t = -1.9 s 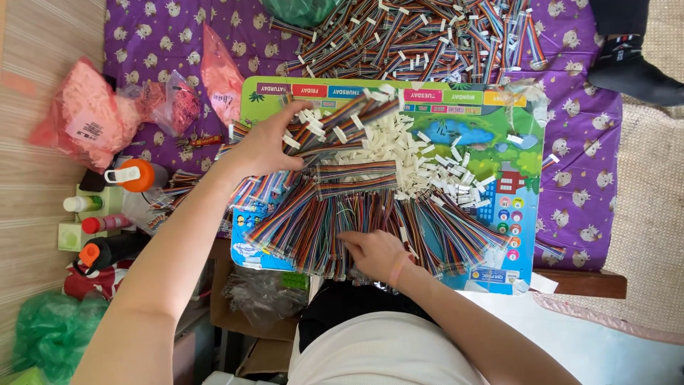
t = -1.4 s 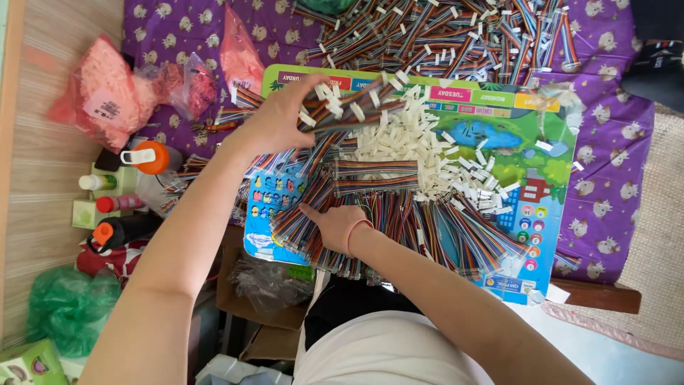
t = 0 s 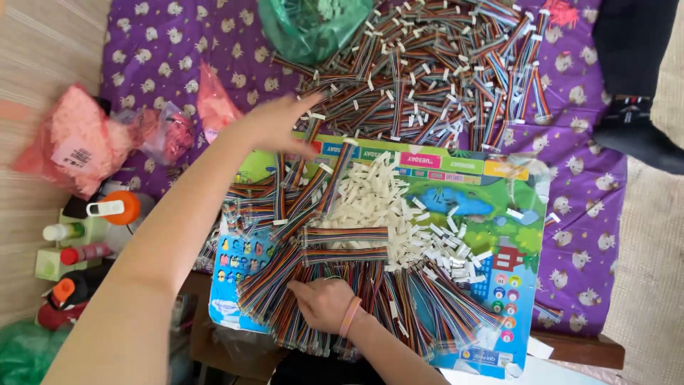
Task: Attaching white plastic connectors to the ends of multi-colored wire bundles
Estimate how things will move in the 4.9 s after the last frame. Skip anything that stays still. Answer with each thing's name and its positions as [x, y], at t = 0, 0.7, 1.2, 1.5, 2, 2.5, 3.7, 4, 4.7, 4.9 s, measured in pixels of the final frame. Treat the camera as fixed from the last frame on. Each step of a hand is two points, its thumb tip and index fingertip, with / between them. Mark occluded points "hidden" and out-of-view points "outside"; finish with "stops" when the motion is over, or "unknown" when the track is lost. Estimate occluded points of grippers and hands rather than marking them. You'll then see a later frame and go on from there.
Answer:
bunch of ribbon cables with white connectors: [280, 198] [276, 196] [236, 196] [235, 190] [255, 181] [278, 219] hidden hidden hidden hidden
pair of flat rainbow ribbon cables: [346, 245] [346, 245] [346, 245] [346, 245] [346, 245] [346, 245] [346, 237] [345, 237] [361, 115] hidden
left hand: [322, 162]/[325, 94] [292, 224]/[272, 204] [256, 215]/[255, 197] [267, 202]/[233, 172] [267, 192]/[272, 171] [301, 222]/[290, 216] [343, 266]/[351, 218] [335, 247]/[340, 230] [352, 128]/[350, 93] [313, 188]/[304, 168]
right hand: [298, 298]/[289, 284] [300, 293]/[291, 282] [300, 292]/[289, 281] [295, 294]/[287, 283] [296, 297]/[286, 286] [301, 293]/[291, 281] [296, 294]/[288, 284] [297, 293]/[287, 284] [297, 291]/[289, 281] [299, 285]/[288, 276]

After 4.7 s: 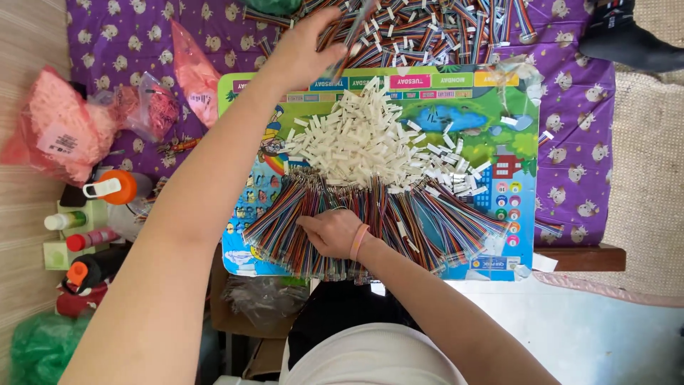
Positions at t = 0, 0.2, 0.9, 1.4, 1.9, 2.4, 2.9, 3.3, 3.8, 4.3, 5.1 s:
large bundle of bare rainbow ribbon cables: [363, 230] [363, 230] [365, 231] [384, 230] [388, 231] [381, 236] stops
pile of white plastic connectors: [363, 141] [363, 141] [363, 141] [363, 141] [363, 141] [363, 141] [363, 141] [364, 137] [380, 136] [373, 138] [373, 138]
rainbow ribbon cable: hidden hidden hidden hidden hidden [427, 193] [437, 176] [422, 178] [452, 179] [432, 170] [391, 171]
left hand: [345, 48]/[338, 9] [311, 119]/[300, 103] [326, 222]/[296, 204] [404, 248]/[370, 201] [408, 255]/[404, 209] [377, 211]/[384, 209] [413, 239]/[404, 203] [347, 189]/[353, 186] [342, 132]/[341, 103] [301, 191]/[299, 168] [357, 225]/[363, 214]
right hand: [307, 230]/[299, 222] [308, 219]/[297, 213] [439, 227]/[451, 242] [433, 220]/[435, 230] [427, 226]/[433, 205] [455, 210]/[441, 221] [428, 229]/[418, 226] [421, 235]/[424, 246] [442, 236]/[449, 251] [433, 228]/[431, 226] [404, 236]/[401, 237]

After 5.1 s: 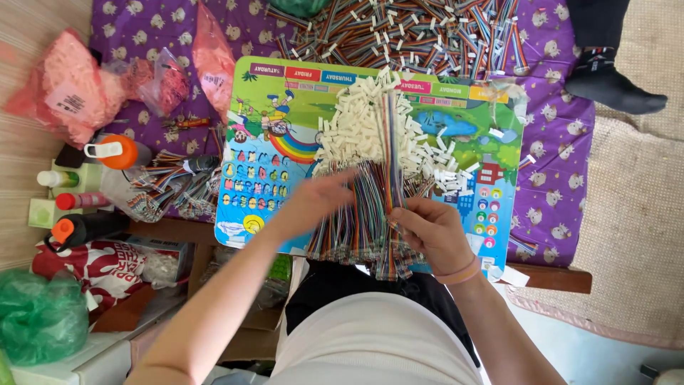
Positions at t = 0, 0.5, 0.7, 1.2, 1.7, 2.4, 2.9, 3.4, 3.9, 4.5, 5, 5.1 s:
rainbow ribbon cable: [390, 152] [381, 169] [395, 166] [384, 239] [381, 247] [374, 249] [365, 229] [363, 227] [362, 231] [360, 230] [356, 224] [357, 224]
left hand: [354, 193]/[360, 187] [397, 175]/[408, 166] [417, 200]/[419, 196] [411, 195]/[417, 200] [416, 216]/[420, 220] [412, 216]/[416, 222] [402, 200]/[405, 206] [411, 217]/[412, 221] [411, 230]/[413, 230] [408, 221]/[410, 225] [404, 229]/[402, 231] [405, 228]/[403, 230]
right hand: [395, 212]/[392, 213] [400, 219]/[403, 229] [405, 220]/[407, 231] [433, 201]/[423, 221] [425, 193]/[416, 214] [416, 195]/[410, 196] [428, 201]/[408, 185] [416, 217]/[411, 208] [410, 199]/[403, 197] [411, 211]/[405, 203] [421, 221]/[410, 205] [420, 222]/[410, 206]

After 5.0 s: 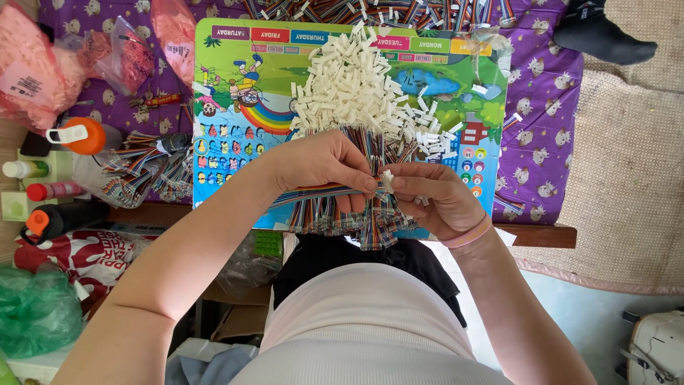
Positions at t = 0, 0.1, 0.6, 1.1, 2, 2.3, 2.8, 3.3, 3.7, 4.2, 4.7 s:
rainbow ribbon cable: [325, 191] [326, 191] [323, 187] [328, 189] [325, 189] [329, 184] [332, 176] [250, 151] [256, 153] stops
rainbow ribbon cable: hidden hidden hidden hidden hidden hidden hidden hidden [417, 197] [425, 168] [411, 159]
small white plastic connector: [387, 181] [389, 181] [388, 180] [389, 182] [382, 185] [384, 179] [382, 168] [279, 126] [289, 133] stops
left hand: [376, 193]/[376, 196] [377, 193]/[377, 195] [374, 191]/[375, 193] [375, 195]/[378, 198] [365, 190]/[363, 203] [371, 183]/[366, 201] [372, 176]/[364, 193] [277, 136]/[278, 142] [388, 197]/[384, 187] [395, 198]/[390, 165] [379, 153]/[402, 179]
right hand: [396, 185]/[385, 169] [396, 186]/[385, 170] [395, 190]/[388, 178] [396, 186]/[390, 183] [384, 188]/[384, 184] [385, 186]/[385, 184] [382, 178]/[383, 174] [442, 140]/[428, 153] [424, 172]/[413, 181] [403, 205]/[398, 212] [422, 215]/[416, 231]

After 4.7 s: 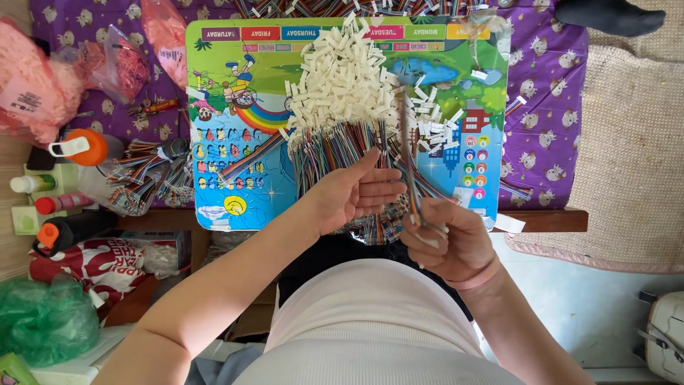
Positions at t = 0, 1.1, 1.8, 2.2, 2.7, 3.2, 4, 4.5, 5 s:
rainbow ribbon cable: [407, 155] [377, 133] [374, 206] [376, 207] [369, 206] [359, 204] [348, 199] [348, 209] [340, 202]
small white plastic connector: hidden hidden hidden hidden hidden hidden [405, 173] [409, 188] [405, 184]
left hand: [374, 150]/[400, 175] [403, 141]/[407, 144] [408, 170]/[414, 173] [406, 172]/[408, 172] [402, 176]/[405, 174] [401, 177]/[398, 180] [391, 182]/[397, 183] [398, 207]/[402, 205] [387, 201]/[389, 201]
right hand: [422, 211]/[416, 228] [399, 203]/[408, 215] [412, 142]/[405, 149] [415, 143]/[407, 156] [412, 145]/[404, 165] [409, 146]/[401, 159] [419, 191]/[393, 167] [402, 180]/[393, 186] [413, 187]/[403, 185]

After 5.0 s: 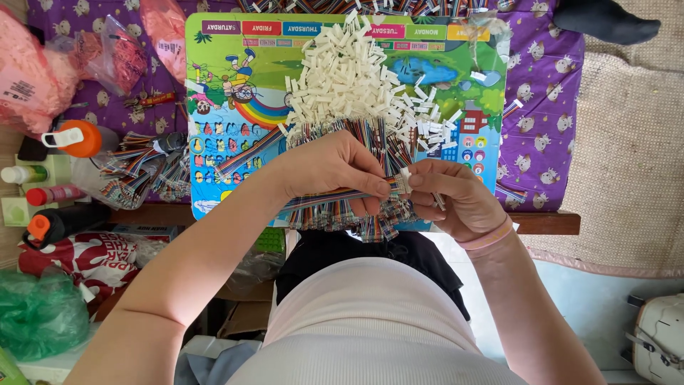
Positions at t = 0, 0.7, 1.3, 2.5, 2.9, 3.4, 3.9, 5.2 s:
rainbow ribbon cable: [340, 196] [337, 191] [334, 193] [337, 200] [333, 205] [336, 192] [345, 186] [334, 157]
small white plastic connector: [405, 180] [403, 183] [400, 190] [397, 190] [397, 184] [397, 180] [399, 175] [394, 169]
left hand: [387, 195]/[389, 195] [386, 194]/[391, 194] [384, 199]/[390, 197] [379, 201]/[384, 204] [384, 198]/[386, 203] [379, 189]/[384, 200] [381, 184]/[383, 199] [372, 168]/[373, 162]
right hand: [413, 183]/[403, 181] [412, 188]/[401, 180] [407, 195]/[398, 187] [399, 199]/[395, 192] [396, 192]/[394, 185] [398, 188]/[397, 181] [398, 184]/[399, 180] [397, 172]/[386, 170]

